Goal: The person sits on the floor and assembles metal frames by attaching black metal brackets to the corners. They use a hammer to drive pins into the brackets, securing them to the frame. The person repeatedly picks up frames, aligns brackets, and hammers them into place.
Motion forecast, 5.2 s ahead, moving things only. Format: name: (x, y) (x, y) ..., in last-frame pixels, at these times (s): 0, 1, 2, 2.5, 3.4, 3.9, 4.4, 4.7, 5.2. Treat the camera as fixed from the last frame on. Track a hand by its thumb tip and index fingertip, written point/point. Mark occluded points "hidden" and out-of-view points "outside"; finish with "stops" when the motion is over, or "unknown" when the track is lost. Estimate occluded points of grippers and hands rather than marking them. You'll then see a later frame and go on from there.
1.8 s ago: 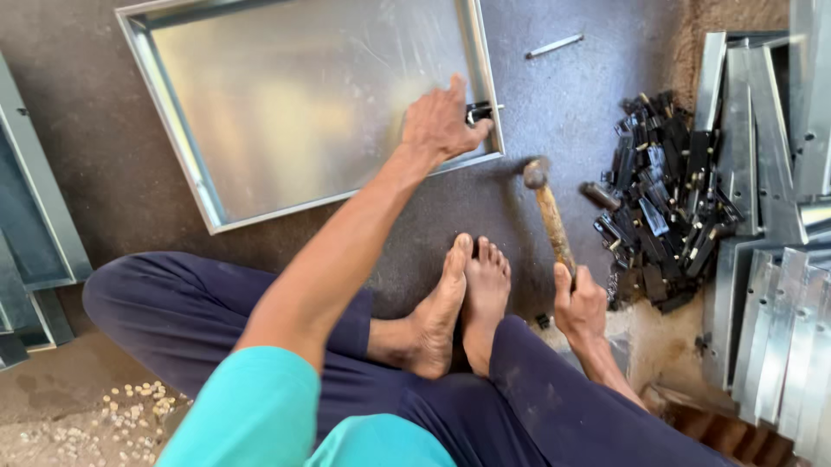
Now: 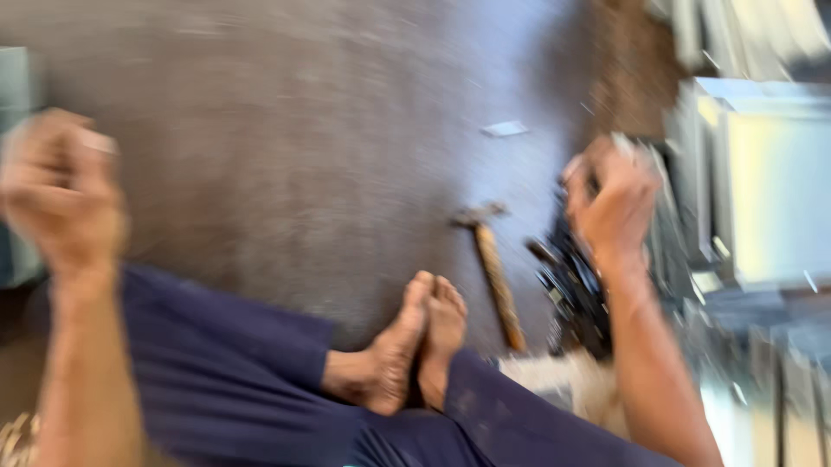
shallow metal tray frame: hidden (314, 156) (295, 158) stops
wooden-handled hammer: (492, 270) (492, 270) (492, 270) (492, 270) (492, 270) (492, 270) (492, 270) (492, 270) (488, 246)
black latch bracket with pin: hidden hidden (362, 193) (332, 202) (389, 209) (396, 207) (396, 207) (408, 199) (422, 193)
left hand: (155, 144)/(161, 149) (168, 183)/(146, 130) (359, 209)/(354, 174) (327, 214)/(317, 196) (383, 211)/(383, 206) (383, 217)/(383, 202) (382, 217)/(382, 203) (394, 211)/(392, 196) (411, 201)/(402, 193)
right hand: (580, 171)/(596, 165) (587, 245)/(599, 227) (546, 294)/(555, 292) (553, 290)/(558, 291) (560, 277)/(557, 275) (550, 258)/(549, 260) (425, 214)/(424, 210) (425, 211)/(431, 219) (482, 256)/(503, 239)

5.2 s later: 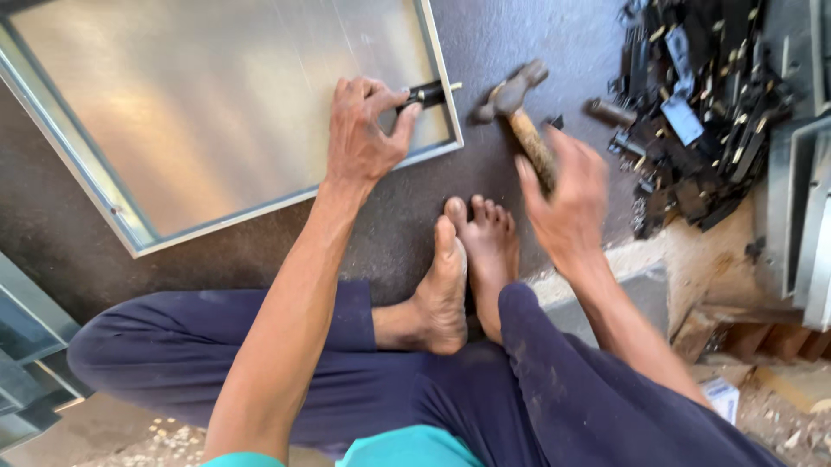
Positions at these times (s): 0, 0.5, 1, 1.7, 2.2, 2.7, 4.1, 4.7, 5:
wooden-handled hammer: (532, 143) (520, 160) (491, 126) (563, 210) (547, 194) (510, 153) (547, 180) (665, 116) (502, 178)
black latch bracket with pin: (425, 95) (413, 109) (415, 101) (423, 113) (429, 123) stops
thin steel punch rod: hidden hidden hidden hidden (416, 49) (431, 70) (530, 196) stops
short thick steel cylinder punch: (612, 112) (612, 112) (612, 112) (612, 112) (612, 112) (612, 112) (437, 92) (428, 96) (423, 106)
left hand: (414, 107)/(401, 98) (420, 124)/(399, 101) (410, 102)/(400, 95) outside (418, 68)/(425, 54) (417, 87)/(428, 61) (423, 92)/(434, 65) (416, 94)/(425, 69) (422, 94)/(428, 68)
right hand: (518, 168)/(547, 139) (530, 220)/(532, 215) (499, 192)/(505, 193) (566, 267)/(567, 288) (554, 244)/(558, 261) (554, 209)/(557, 225) (566, 235)/(561, 264) (557, 221)/(551, 233) (521, 217)/(527, 223)

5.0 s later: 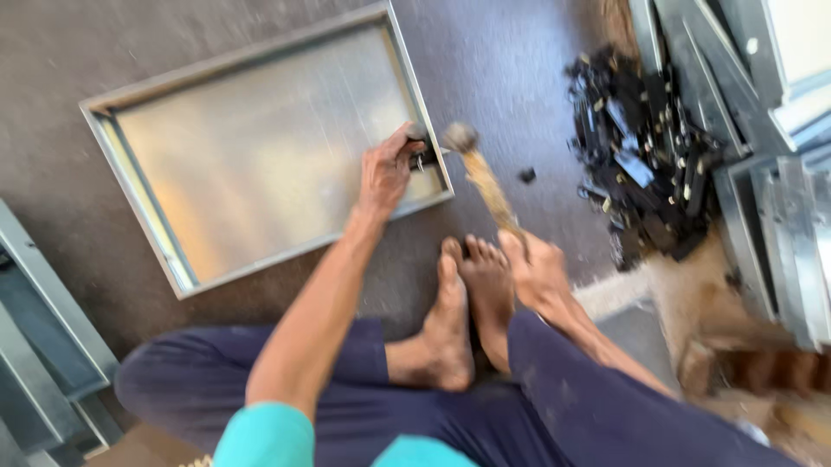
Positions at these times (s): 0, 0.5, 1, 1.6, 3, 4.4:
shallow metal tray frame: (266, 153) (266, 153) (266, 153) (277, 139) (275, 149) (282, 140)
wooden-handled hammer: (488, 192) (556, 174) (556, 174) (556, 174) (485, 149) (712, 147)
black latch bracket with pin: (423, 157) (414, 132) (410, 142) (435, 62) (424, 103) (424, 103)
short thick steel cylinder punch: (415, 132) (567, 204) stops
left hand: (417, 139)/(419, 119) (401, 152)/(398, 139) (407, 185)/(384, 163) (409, 145)/(388, 144) (402, 178)/(393, 173) (400, 104)/(388, 94)
right hand: (512, 228)/(519, 236) (579, 204)/(590, 200) (604, 187)/(607, 192) (452, 144)/(472, 102) (512, 211)/(519, 233) (567, 176)/(569, 188)

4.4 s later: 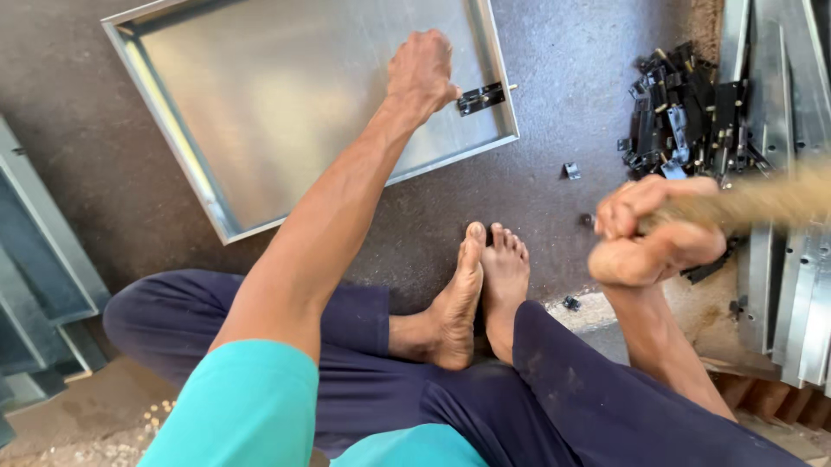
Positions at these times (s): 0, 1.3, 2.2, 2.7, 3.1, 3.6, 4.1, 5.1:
shallow metal tray frame: (318, 97) outside (313, 84) (298, 87) stops
wooden-handled hammer: (760, 201) (568, 131) stops
black latch bracket with pin: (480, 99) hidden (205, 41) (175, 35) stops
black latch bracket with pin: hidden hidden (708, 185) (422, 128) (404, 131) (391, 177) (440, 3) outside
left hand: (447, 86)/(438, 73) outside (424, 187)/(407, 163) (375, 149)/(390, 110) (371, 151)/(364, 133) (361, 207)/(352, 198) (401, 56)/(401, 41) (417, 53)/(412, 33)
right hand: (605, 198)/(600, 209) (545, 93)/(591, 48) (671, 187)/(688, 163) (602, 261)/(612, 256) (629, 259)/(631, 262) (589, 182)/(588, 171) (469, 95)/(469, 82) (443, 49)/(454, 49)

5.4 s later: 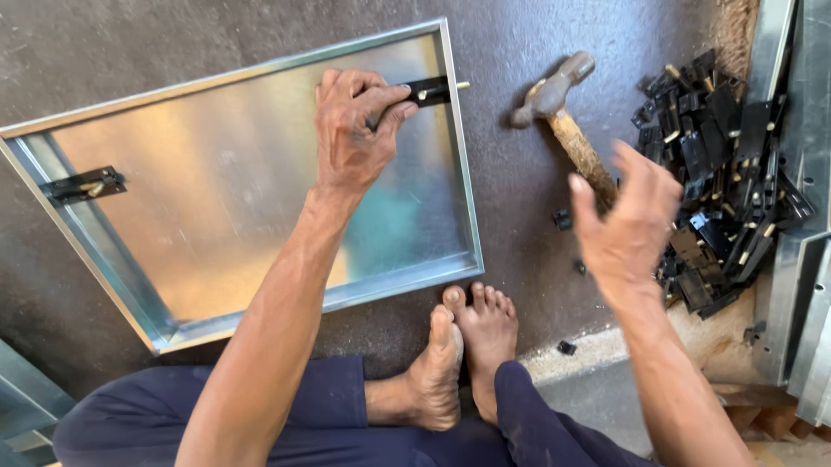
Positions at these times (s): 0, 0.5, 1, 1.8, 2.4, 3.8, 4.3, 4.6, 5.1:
wooden-handled hammer: (580, 152) (536, 151) (499, 137) (733, 181) (594, 199) (691, 169) (600, 181) (583, 170) (704, 100)
black latch bracket with pin: (426, 92) (434, 118) (426, 122) (468, 148) stops
thin steel punch rod: (627, 260) (627, 260) (627, 260) (551, 167) (452, 44) (541, 116) stops
short thick steel cylinder punch: (616, 276) (616, 276) (616, 276) hidden hidden hidden (464, 55) (457, 59) (462, 33)
left hand: (412, 109)/(405, 88) (418, 111)/(413, 97) (416, 108)/(410, 108) (604, 252)/(602, 250) (451, 49)/(451, 34) (568, 259)/(580, 254) (458, 62)/(462, 23) (446, 61)/(457, 32) (449, 53)/(459, 17)
right hand: (578, 180)/(619, 151) (550, 224)/(544, 229) (514, 193)/(528, 212) (705, 264)/(666, 282) (602, 267)/(588, 288) (678, 237)/(653, 270) (609, 254)/(594, 278) (595, 251)/(583, 277) (625, 241)/(594, 248)

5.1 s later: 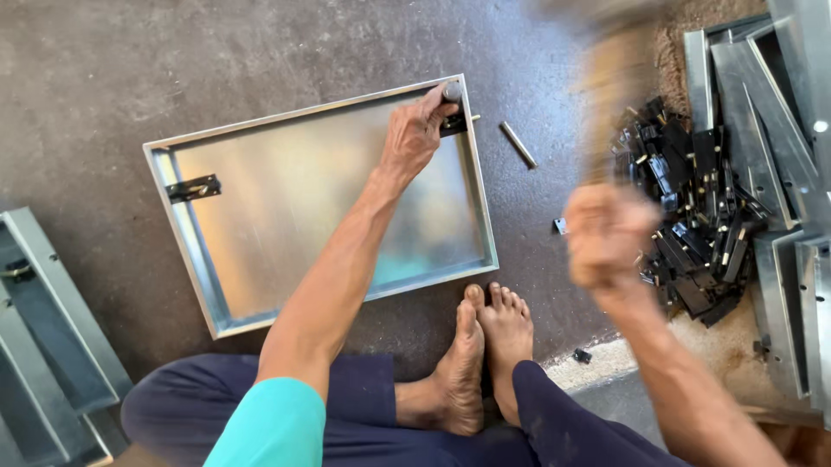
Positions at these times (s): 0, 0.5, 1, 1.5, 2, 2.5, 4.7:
shallow metal tray frame: (325, 208) (325, 208) (344, 190) (317, 193) (332, 213) (305, 182) (339, 209)
wooden-handled hammer: (610, 104) (569, 266) (569, 294) (569, 294) (569, 294) (569, 294) (491, 187)
black latch bracket with pin: (193, 189) (193, 189) (216, 187) (205, 188) (213, 211) (187, 191) (213, 214)
black latch bracket with pin: (452, 125) (450, 121) (449, 119) (423, 121) (447, 129) hidden (459, 126)
short thick steel cylinder punch: (452, 92) (480, 154) (629, 265) stops
left hand: (445, 112)/(450, 87) (463, 150)/(470, 125) (431, 137)/(422, 126) (389, 219)/(379, 218) (419, 292)/(398, 293) (390, 160)/(349, 184) (436, 129)/(405, 95)
right hand: (583, 204)/(567, 227) (582, 303)/(594, 319) (643, 276)/(649, 268) (627, 269)/(635, 261) (648, 277)/(654, 279) (447, 147)/(457, 129) (522, 240)/(526, 257)

